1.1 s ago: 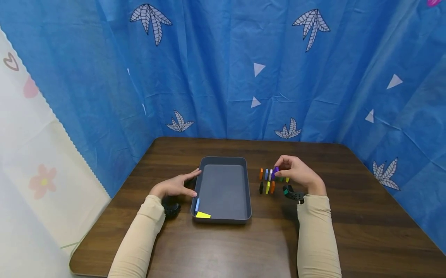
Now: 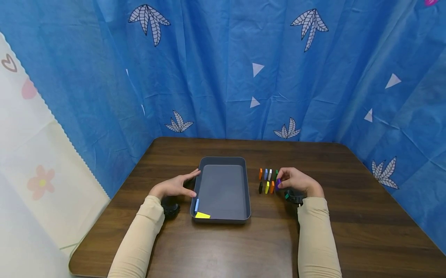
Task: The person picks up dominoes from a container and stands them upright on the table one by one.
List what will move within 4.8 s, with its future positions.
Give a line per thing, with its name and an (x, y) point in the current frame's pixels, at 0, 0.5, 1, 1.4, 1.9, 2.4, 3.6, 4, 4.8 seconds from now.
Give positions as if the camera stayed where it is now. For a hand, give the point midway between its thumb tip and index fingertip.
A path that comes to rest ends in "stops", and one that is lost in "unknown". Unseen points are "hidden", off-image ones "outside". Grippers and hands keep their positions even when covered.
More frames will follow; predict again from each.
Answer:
right hand: (279, 185) (278, 188) (278, 188) (280, 184) (265, 172) (237, 176) (197, 199) (196, 204) (198, 210)

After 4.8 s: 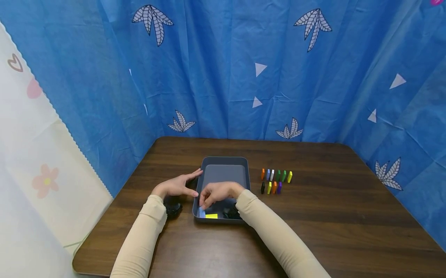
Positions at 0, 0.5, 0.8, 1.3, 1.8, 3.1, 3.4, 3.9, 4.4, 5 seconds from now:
light blue domino: (202, 212) (203, 213) (205, 212) (207, 212) (210, 210) (251, 177) (262, 175) (278, 175) (287, 179) (286, 185)
right hand: (200, 210) (201, 209) (202, 210) (205, 210) (208, 207) (253, 174) (265, 172) (281, 173) (288, 177) (288, 184)

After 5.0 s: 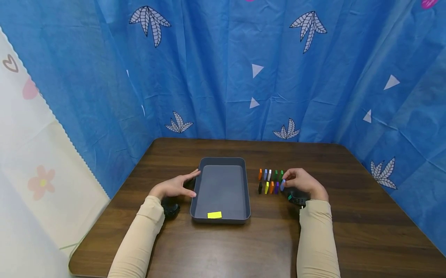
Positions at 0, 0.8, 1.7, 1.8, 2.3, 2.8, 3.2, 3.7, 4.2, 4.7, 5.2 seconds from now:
right hand: (285, 184) (284, 185) (270, 170) (263, 171) (235, 180) (216, 198) (210, 211) (211, 220) (212, 219) (211, 217) (212, 215)

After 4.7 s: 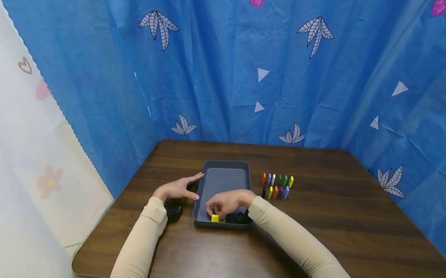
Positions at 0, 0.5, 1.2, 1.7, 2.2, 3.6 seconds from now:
yellow domino: (218, 219) (221, 213) (226, 200) (242, 184) (268, 173) hidden
right hand: (215, 220) (216, 218) (218, 203) (234, 183) (265, 174) unknown

